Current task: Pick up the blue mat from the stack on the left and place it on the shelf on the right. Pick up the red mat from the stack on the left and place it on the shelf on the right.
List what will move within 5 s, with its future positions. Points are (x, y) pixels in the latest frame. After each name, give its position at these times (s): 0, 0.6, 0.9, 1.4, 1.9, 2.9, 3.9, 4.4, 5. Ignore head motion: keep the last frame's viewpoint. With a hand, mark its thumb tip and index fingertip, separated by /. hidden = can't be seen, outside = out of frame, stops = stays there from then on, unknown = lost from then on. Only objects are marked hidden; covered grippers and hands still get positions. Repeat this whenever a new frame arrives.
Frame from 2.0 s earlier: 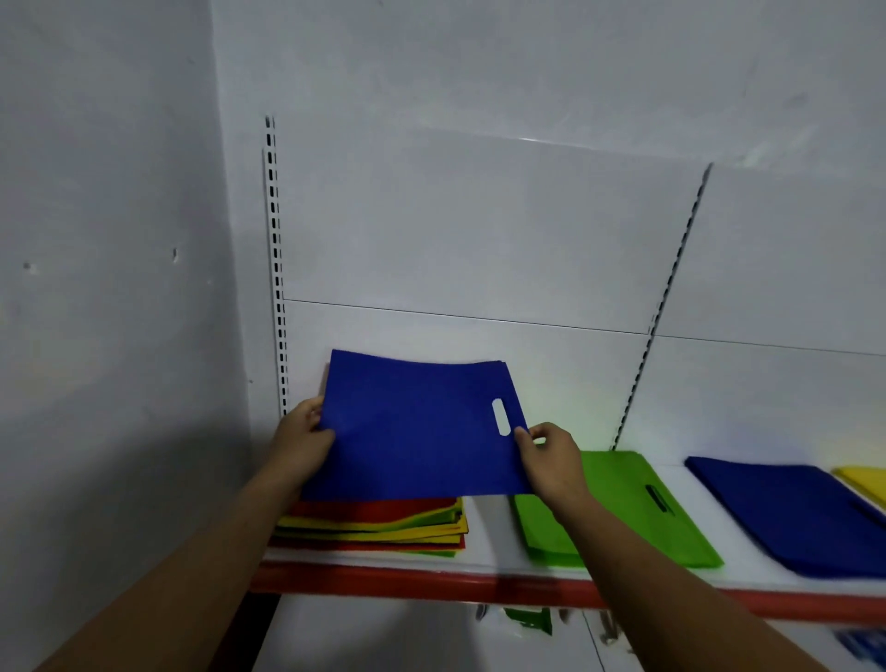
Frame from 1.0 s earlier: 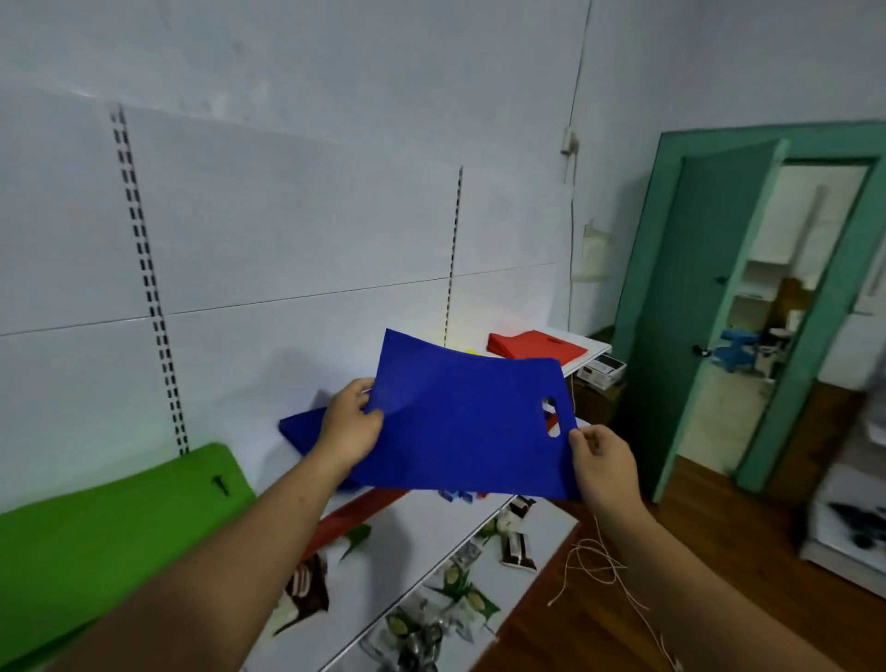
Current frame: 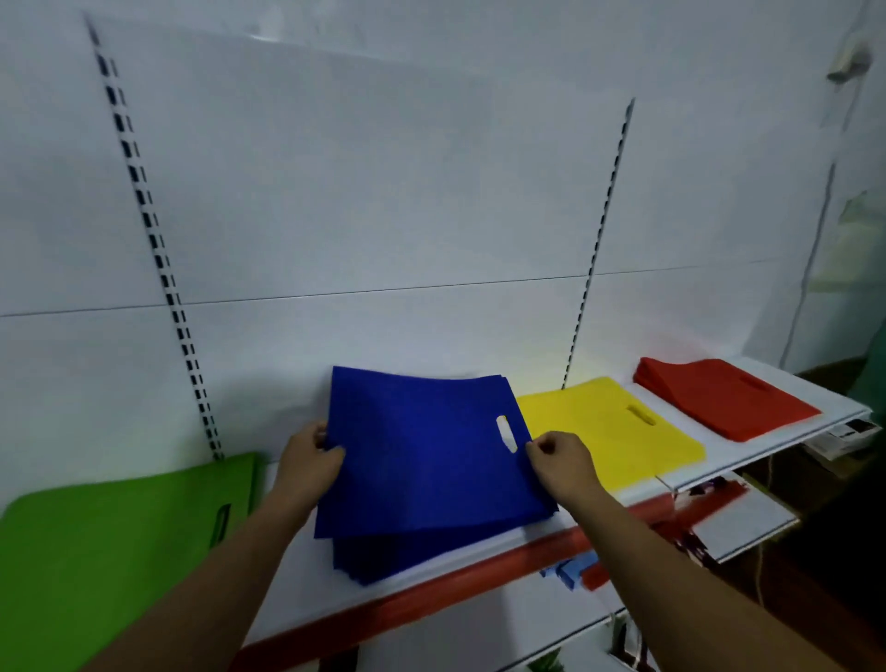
blue mat with handle slot: (426, 454) (414, 489) (411, 492) (425, 454) stops
left hand: (335, 452)/(348, 434) (345, 502)/(361, 487) (346, 495)/(359, 498) (359, 437)/(355, 441) outside unknown
right hand: (533, 447)/(532, 468) (510, 460)/(513, 459) (509, 457)/(503, 472) (497, 428)/(498, 428) (206, 511)/(213, 523) outside outside outside outside

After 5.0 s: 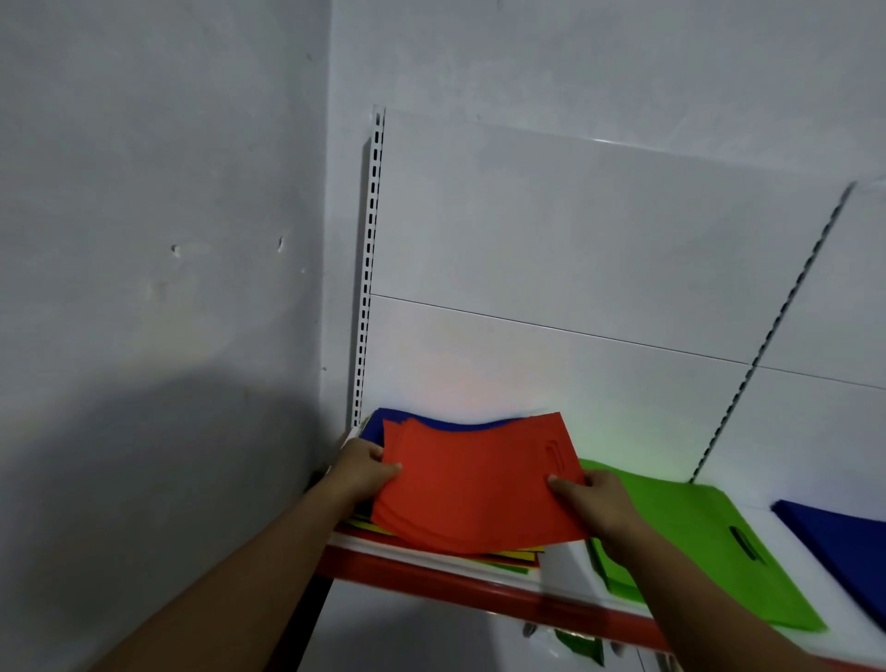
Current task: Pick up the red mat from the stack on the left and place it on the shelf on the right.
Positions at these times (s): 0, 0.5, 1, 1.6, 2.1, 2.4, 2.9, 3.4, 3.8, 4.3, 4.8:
bunch of red mats: (478, 485) (478, 415) (608, 451) outside hidden hidden outside outside outside outside outside
left hand: (403, 466)/(397, 469) (387, 429)/(403, 412) (529, 408)/(533, 406) outside outside outside outside outside outside outside outside
right hand: (550, 478)/(552, 483) (566, 424)/(575, 439) (738, 459)/(724, 480) outside unknown

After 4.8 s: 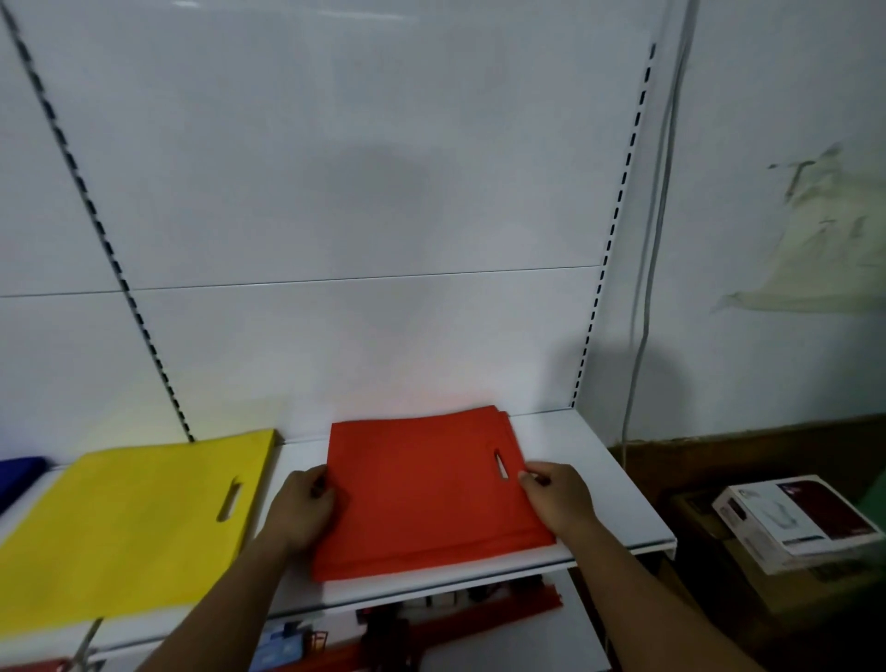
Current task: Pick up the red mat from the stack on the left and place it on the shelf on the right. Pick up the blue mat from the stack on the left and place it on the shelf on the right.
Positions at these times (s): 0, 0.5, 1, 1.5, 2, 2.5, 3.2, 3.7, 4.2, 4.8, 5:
bunch of red mats: (422, 489) (425, 488) (316, 467) stops
left hand: (335, 492)/(338, 497) (344, 478)/(338, 497) (265, 403)/(265, 405) outside unknown
right hand: (522, 474)/(522, 466) (529, 468)/(523, 468) (436, 395)/(438, 408) outside unknown

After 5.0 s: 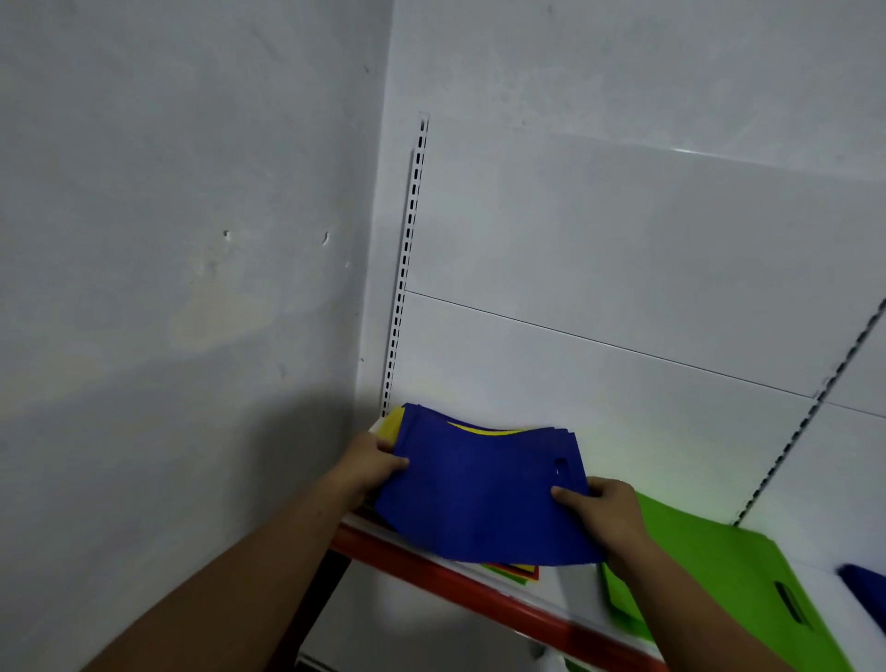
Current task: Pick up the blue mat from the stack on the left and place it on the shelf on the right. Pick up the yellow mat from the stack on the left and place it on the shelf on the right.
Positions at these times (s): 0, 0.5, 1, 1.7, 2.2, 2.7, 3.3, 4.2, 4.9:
bunch of blue mats: (482, 492) (483, 447) (640, 468) outside outside outside outside outside outside
left hand: (409, 461)/(407, 457) (392, 432)/(406, 417) (555, 427)/(564, 420) outside outside outside outside outside (870, 622)/(814, 590)
right hand: (555, 493)/(559, 493) (564, 459)/(576, 461) (786, 515)/(788, 549) unknown

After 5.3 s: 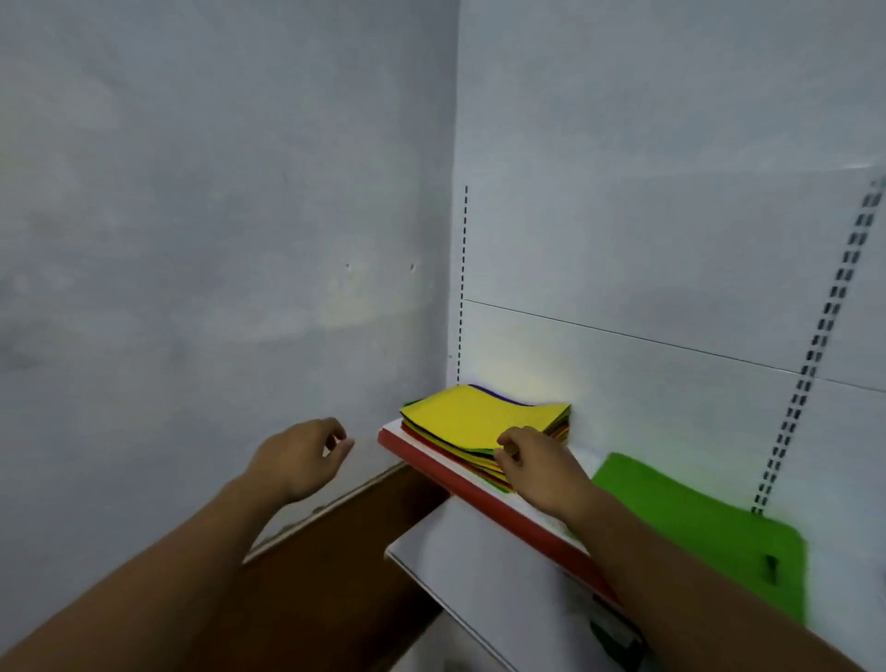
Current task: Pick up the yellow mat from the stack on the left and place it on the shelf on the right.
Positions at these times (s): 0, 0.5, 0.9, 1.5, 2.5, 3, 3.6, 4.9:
yellow mat with handle slot: (480, 417) (480, 417) (480, 417) (476, 418) (486, 423) (483, 419) (485, 387) hidden
left hand: (354, 439)/(346, 439) (282, 406)/(279, 410) (384, 394)/(382, 391) (426, 408)/(430, 399) (450, 413)/(448, 415) (453, 402)/(456, 395) (450, 381)/(459, 367) unknown
right hand: (494, 450)/(497, 446) (411, 408)/(415, 408) (497, 401)/(502, 398) (522, 416)/(552, 415) (546, 426)/(550, 428) (544, 424)/(547, 429) (552, 401)/(552, 418) unknown

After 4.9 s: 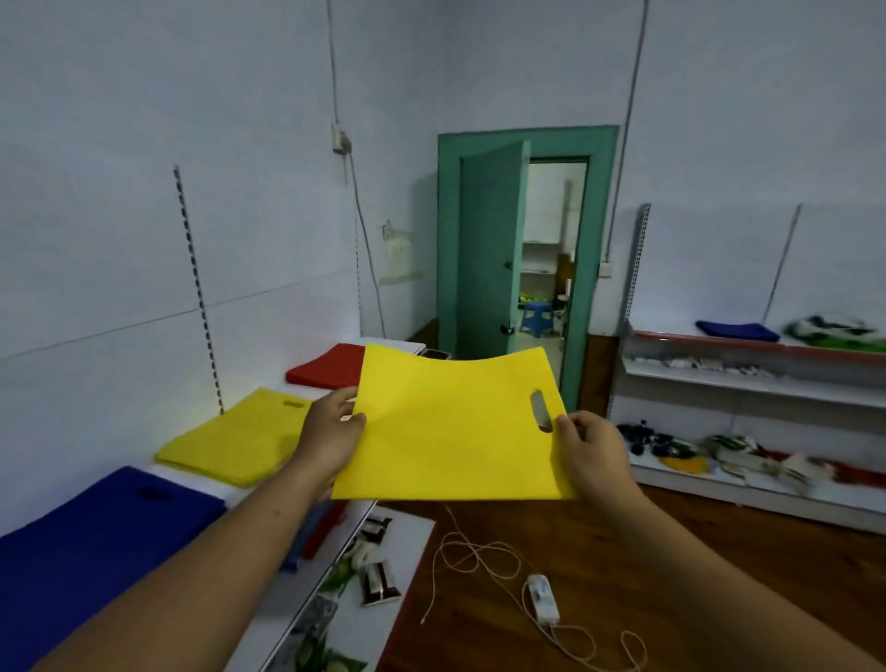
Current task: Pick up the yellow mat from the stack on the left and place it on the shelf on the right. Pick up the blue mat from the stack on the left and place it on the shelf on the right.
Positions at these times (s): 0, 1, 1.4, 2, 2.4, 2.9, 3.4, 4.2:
yellow mat with handle slot: (454, 427) (349, 338) (281, 379) (279, 418) (278, 420) (304, 392) (304, 392) hidden
left hand: (360, 415)/(366, 392) (288, 353)/(288, 340) (210, 413)/(212, 401) (213, 467)/(222, 468) (215, 453)/(210, 465) (228, 394)/(205, 403) (85, 473)/(67, 495) unknown
right hand: (562, 417)/(552, 431) (404, 325)/(401, 333) (318, 364)/(320, 371) (311, 395)/(307, 395) (312, 394)/(305, 399) (302, 367)/(300, 369) (193, 402)/(185, 409) unknown

